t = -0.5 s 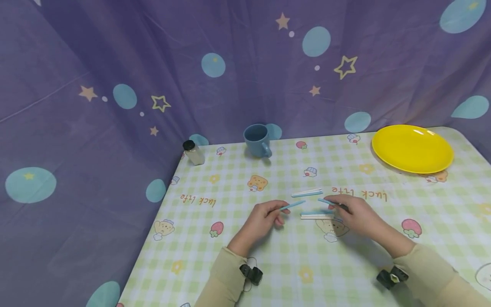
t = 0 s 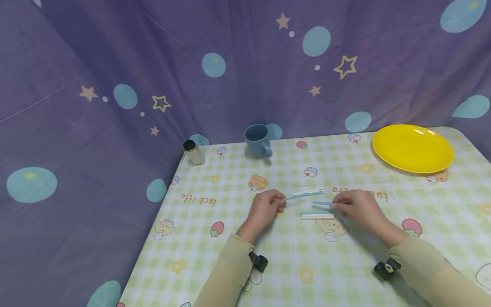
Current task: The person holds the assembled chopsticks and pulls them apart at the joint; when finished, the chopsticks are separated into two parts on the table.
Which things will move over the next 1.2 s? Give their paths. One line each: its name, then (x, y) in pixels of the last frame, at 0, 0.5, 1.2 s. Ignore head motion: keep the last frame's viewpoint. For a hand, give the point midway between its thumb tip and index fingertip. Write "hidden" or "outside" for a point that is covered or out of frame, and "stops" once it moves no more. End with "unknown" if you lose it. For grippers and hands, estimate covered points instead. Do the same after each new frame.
light blue chopstick segment: (291, 199) (304, 194) (309, 195)
light blue chopstick segment: (325, 204) (314, 207) (314, 210)

